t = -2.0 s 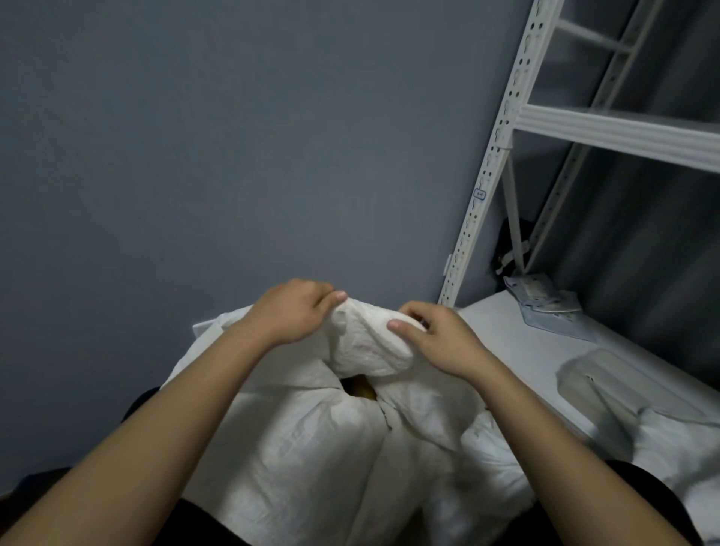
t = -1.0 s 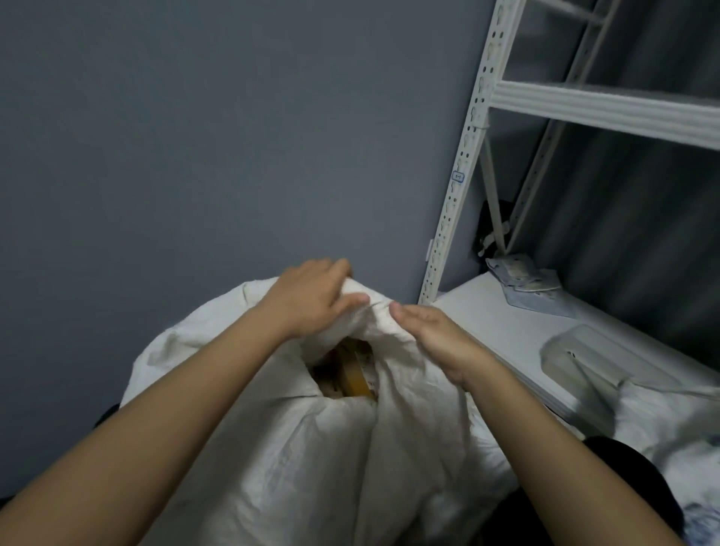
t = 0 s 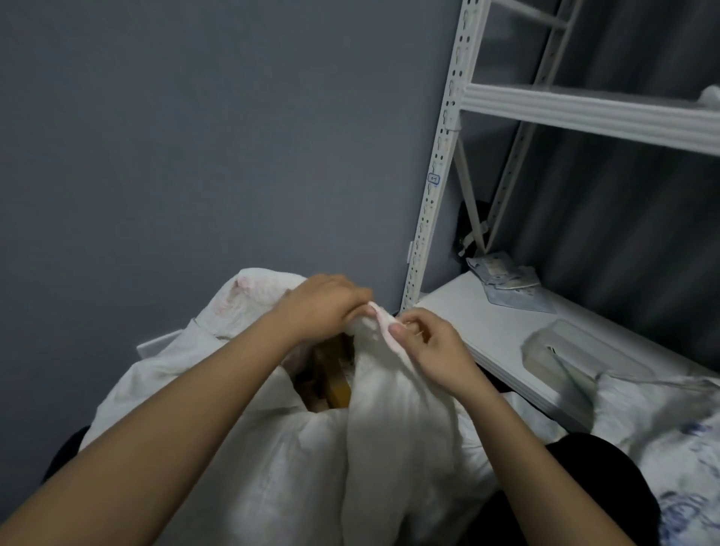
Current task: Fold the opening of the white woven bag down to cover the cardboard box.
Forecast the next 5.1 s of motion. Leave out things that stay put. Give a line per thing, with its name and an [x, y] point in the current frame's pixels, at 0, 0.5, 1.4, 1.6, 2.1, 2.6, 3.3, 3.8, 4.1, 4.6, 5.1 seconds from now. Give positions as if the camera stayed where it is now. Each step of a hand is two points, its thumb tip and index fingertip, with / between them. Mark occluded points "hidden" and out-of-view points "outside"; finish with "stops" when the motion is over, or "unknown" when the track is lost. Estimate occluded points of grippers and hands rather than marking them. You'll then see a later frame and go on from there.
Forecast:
white woven bag: [287, 433] [291, 431] [309, 424] [313, 427] [323, 401] [342, 393] [330, 366] [335, 371] [328, 375] stops
left hand: [376, 304]/[362, 305] [393, 313]/[380, 315] [398, 270]/[399, 261] [398, 256]/[374, 281] [362, 285]/[360, 284] [399, 323]/[376, 257] [384, 264]/[362, 269] [385, 278]/[368, 262] [386, 282]/[372, 260] [368, 281]/[353, 287] [379, 290]/[363, 284]
right hand: [395, 320]/[389, 327] [409, 329]/[396, 332] [409, 320]/[395, 331] [399, 290]/[409, 273] [391, 265]/[379, 249] [427, 251]/[435, 254] [415, 269]/[414, 289] [407, 273]/[377, 255] [377, 275]/[374, 279] [396, 284]/[383, 267] [399, 289]/[384, 284]

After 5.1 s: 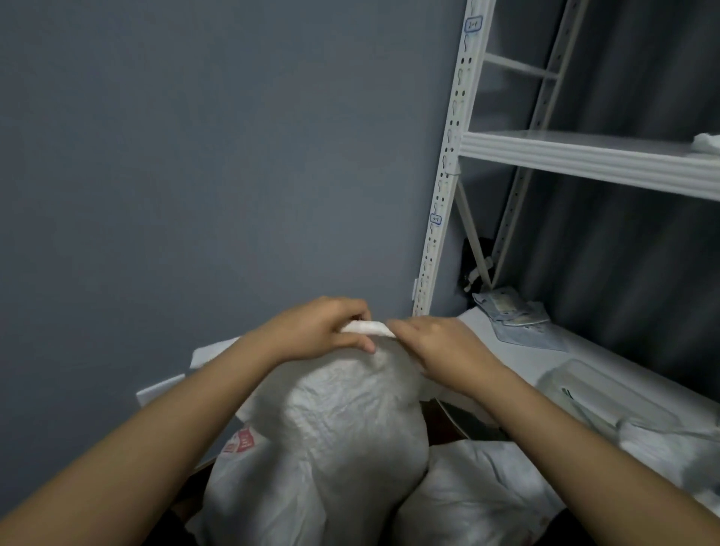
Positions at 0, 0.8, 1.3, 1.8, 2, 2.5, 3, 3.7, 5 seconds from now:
white woven bag: [324, 439] [325, 447] [318, 461] [314, 467] [329, 466] [327, 499] [329, 520] [315, 520] [307, 531]
left hand: [380, 343]/[365, 335] [347, 340]/[340, 340] [372, 360]/[360, 348] [368, 345]/[358, 347] [343, 331]/[319, 320] [368, 403]/[365, 387] [347, 466]/[349, 433] [337, 398]/[321, 425] [304, 376]/[286, 380]
right hand: [401, 339]/[386, 334] [391, 369]/[391, 350] [399, 359]/[393, 360] [377, 352]/[375, 352] [393, 359]/[395, 363] [373, 422]/[363, 412] [374, 432]/[396, 423] [357, 442]/[362, 417] [302, 382]/[307, 389]

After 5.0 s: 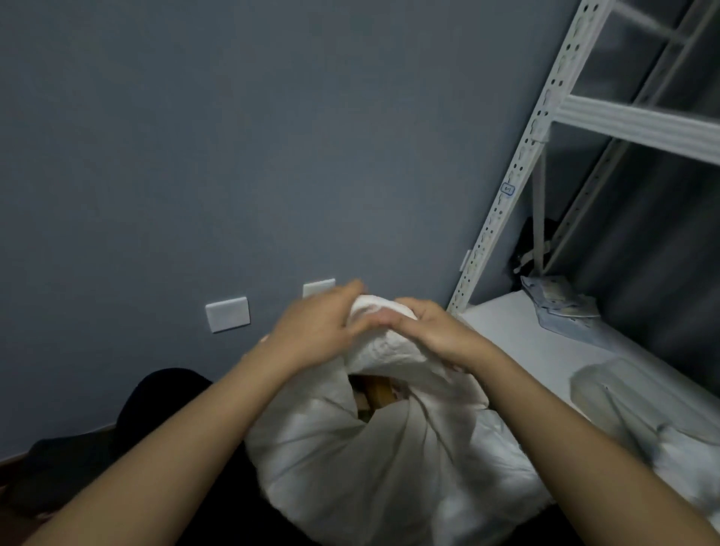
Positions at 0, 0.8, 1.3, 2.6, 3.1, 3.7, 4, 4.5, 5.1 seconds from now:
white woven bag: [371, 439] [349, 425] [356, 421] [382, 409] [386, 398] [392, 386] stops
left hand: [385, 308]/[362, 310] [362, 292]/[337, 294] [377, 286]/[347, 294] [459, 302]/[451, 299] [470, 283]/[453, 292] [490, 261]/[461, 275] [457, 264]/[446, 272] [457, 274]/[449, 284] [440, 286]/[440, 292]
right hand: [379, 314]/[378, 323] [390, 312]/[385, 310] [398, 323]/[398, 322] [468, 305]/[453, 308] [466, 317]/[459, 317] [488, 275]/[494, 266] [478, 267]/[470, 270] [464, 266]/[464, 264] [460, 282]/[480, 265]

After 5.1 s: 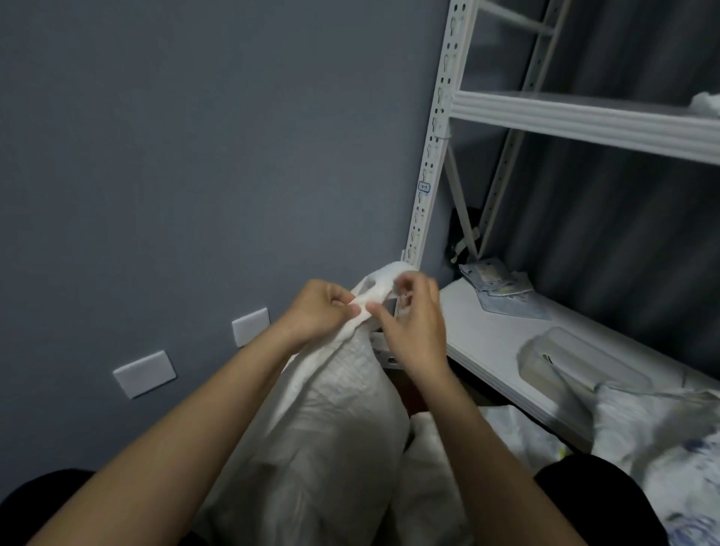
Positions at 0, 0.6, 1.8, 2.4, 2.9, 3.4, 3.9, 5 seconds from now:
white woven bag: [324, 428] [325, 405] [314, 425] [312, 430] [311, 434] [312, 445] [306, 451] [316, 483]
left hand: [358, 306]/[359, 312] [330, 279]/[320, 283] [365, 334]/[355, 330] [365, 334]/[355, 333] [356, 329]/[355, 330] [354, 355]/[355, 350] [341, 355]/[344, 351] [312, 415]/[303, 396]
right hand: [375, 299]/[392, 277] [394, 298]/[407, 312] [398, 336]/[386, 316] [389, 332]/[380, 320] [364, 339]/[364, 342] [375, 363]/[369, 352] [361, 361]/[361, 356] [357, 391]/[328, 388]

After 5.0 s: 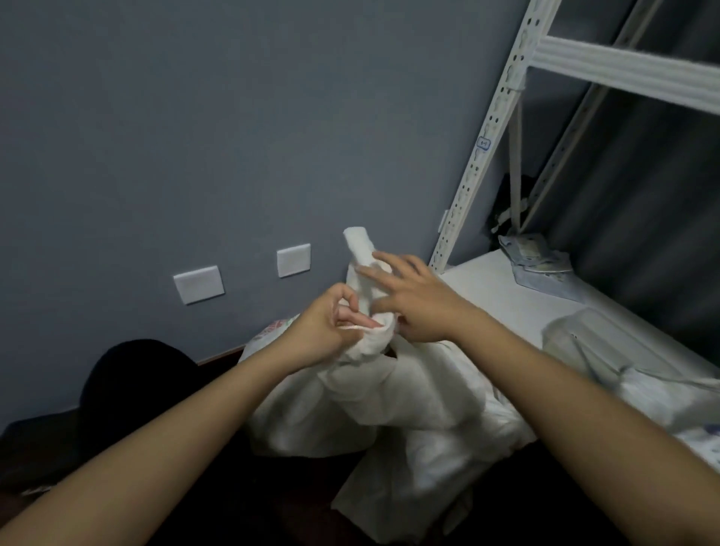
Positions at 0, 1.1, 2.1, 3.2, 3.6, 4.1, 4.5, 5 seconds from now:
white woven bag: [354, 388] [350, 399] [329, 402] [369, 370] [381, 358] [392, 351] [405, 344] [386, 358]
left hand: [358, 331]/[355, 312] [320, 267]/[319, 299] [302, 278]/[282, 284] [346, 249]/[318, 261] [360, 235]/[341, 251] [402, 217]/[384, 232] [451, 225]/[442, 237] [469, 235]/[451, 248]
right hand: [398, 321]/[371, 314] [346, 329]/[353, 311] [325, 289]/[341, 302] [388, 276]/[392, 279] [414, 278]/[414, 283] [439, 260]/[443, 276] [459, 233]/[463, 231] [466, 251]/[453, 242]

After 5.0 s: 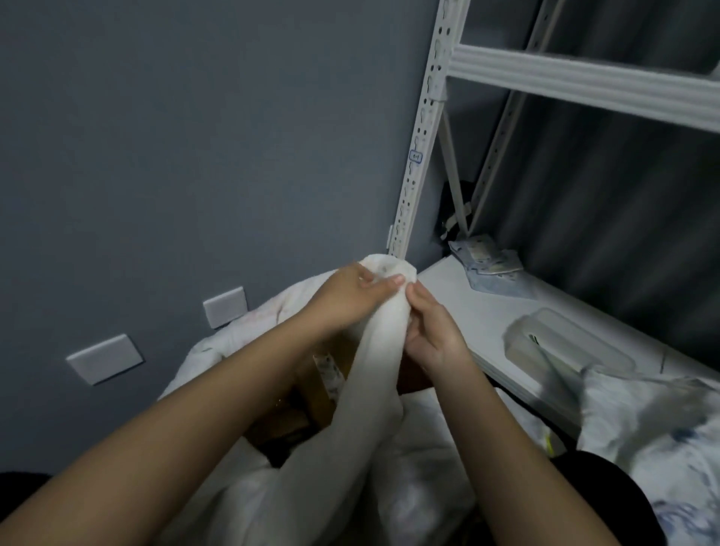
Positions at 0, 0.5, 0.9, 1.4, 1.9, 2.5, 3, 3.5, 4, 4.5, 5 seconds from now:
white woven bag: [326, 433] [319, 446] [313, 448] [311, 450] [296, 453] [301, 441] [288, 433] [282, 438] [278, 431] [275, 433] [266, 437]
left hand: [401, 273]/[385, 287] [408, 283]/[404, 297] [386, 300]/[388, 313] [379, 321]/[380, 325] [364, 349]/[359, 361] [322, 340]/[321, 323] [346, 349]/[336, 339] [334, 346]/[338, 340] [329, 351]/[329, 337] [310, 367]/[302, 341] [263, 370]/[235, 352]
right hand: [404, 286]/[389, 278] [401, 316]/[396, 304] [386, 322]/[384, 315] [389, 337]/[384, 329] [376, 344]/[394, 314] [378, 328]/[392, 333] [413, 348]/[416, 350] [354, 353]/[344, 325] [347, 360]/[328, 330] [331, 356]/[325, 348] [323, 366]/[321, 363]

